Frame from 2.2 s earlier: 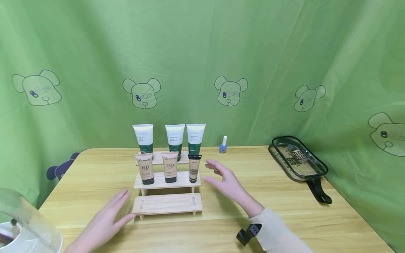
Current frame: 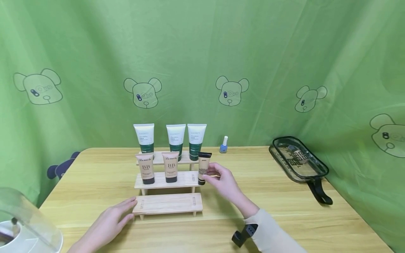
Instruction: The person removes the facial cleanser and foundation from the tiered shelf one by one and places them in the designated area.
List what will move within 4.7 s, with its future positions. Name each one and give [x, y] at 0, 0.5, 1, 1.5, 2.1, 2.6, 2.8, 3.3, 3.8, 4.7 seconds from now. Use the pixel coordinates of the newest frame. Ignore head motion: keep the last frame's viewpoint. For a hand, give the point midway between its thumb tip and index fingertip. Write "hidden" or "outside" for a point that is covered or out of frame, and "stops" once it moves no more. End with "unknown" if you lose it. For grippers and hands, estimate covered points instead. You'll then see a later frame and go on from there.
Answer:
slim beige foundation tube with black ends: [203, 168] [217, 170] [221, 176] [219, 178] [220, 179] [220, 179] stops
right hand: [213, 172] [227, 173] [231, 177] [230, 179] [230, 178] [232, 178] [233, 177] [229, 168] [207, 166] [185, 169]

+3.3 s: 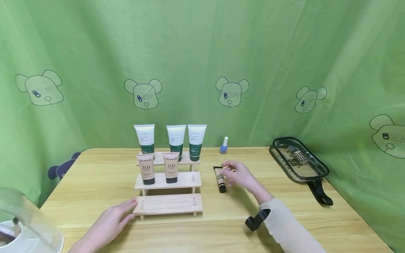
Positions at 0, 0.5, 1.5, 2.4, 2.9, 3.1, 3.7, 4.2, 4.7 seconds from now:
beige BB cream tube with black cap: [171, 167] [171, 167] [171, 168] [171, 169] [184, 170] [189, 170] [224, 167] [240, 170] [243, 176]
right hand: [230, 168] [208, 166] [185, 170] [185, 171] [198, 172] [203, 172] [236, 169] [252, 173] [255, 176]

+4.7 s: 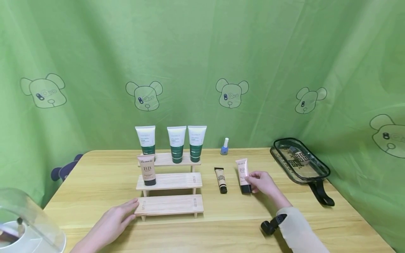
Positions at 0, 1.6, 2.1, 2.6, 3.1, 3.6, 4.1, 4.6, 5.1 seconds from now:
right hand: [255, 177] [257, 180] [258, 175] [244, 157] [205, 155] [176, 163] [164, 170] stops

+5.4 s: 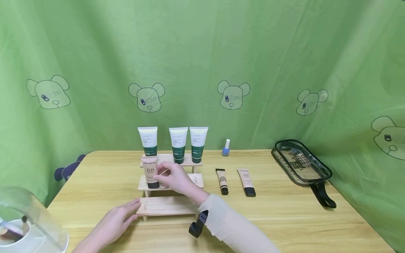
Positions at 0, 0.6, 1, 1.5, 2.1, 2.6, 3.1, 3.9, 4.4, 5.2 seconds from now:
beige BB cream tube with black cap: [151, 172] [168, 174] [197, 174] [243, 170] [266, 176] [269, 179] stops
right hand: [165, 174] [182, 176] [210, 175] [253, 174] [277, 178] [282, 181] [281, 181] [284, 181] [278, 169] [239, 152]

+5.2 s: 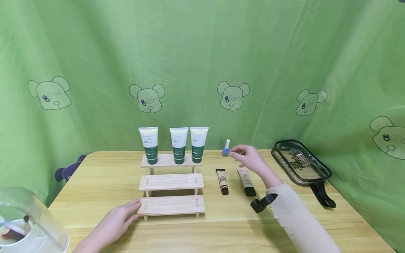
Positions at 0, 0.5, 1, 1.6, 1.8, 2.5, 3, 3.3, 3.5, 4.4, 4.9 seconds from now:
white and green facial cleanser tube: [198, 145] [198, 145] [198, 145] [198, 145] [198, 145] [215, 158] [222, 187] [225, 209] [228, 222] [233, 233] [233, 233]
right hand: [239, 152] [217, 139] [212, 139] [212, 140] [212, 140] [229, 153] [236, 180] [238, 199] [240, 211] [245, 220] [247, 218]

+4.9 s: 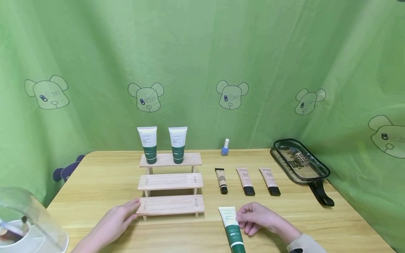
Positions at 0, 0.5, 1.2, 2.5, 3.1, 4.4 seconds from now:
white and green facial cleanser tube: [178, 145] [178, 145] [178, 145] [178, 145] [180, 145] [222, 175]
right hand: [246, 218] [245, 208] [227, 171] [194, 132] [196, 133] [239, 160]

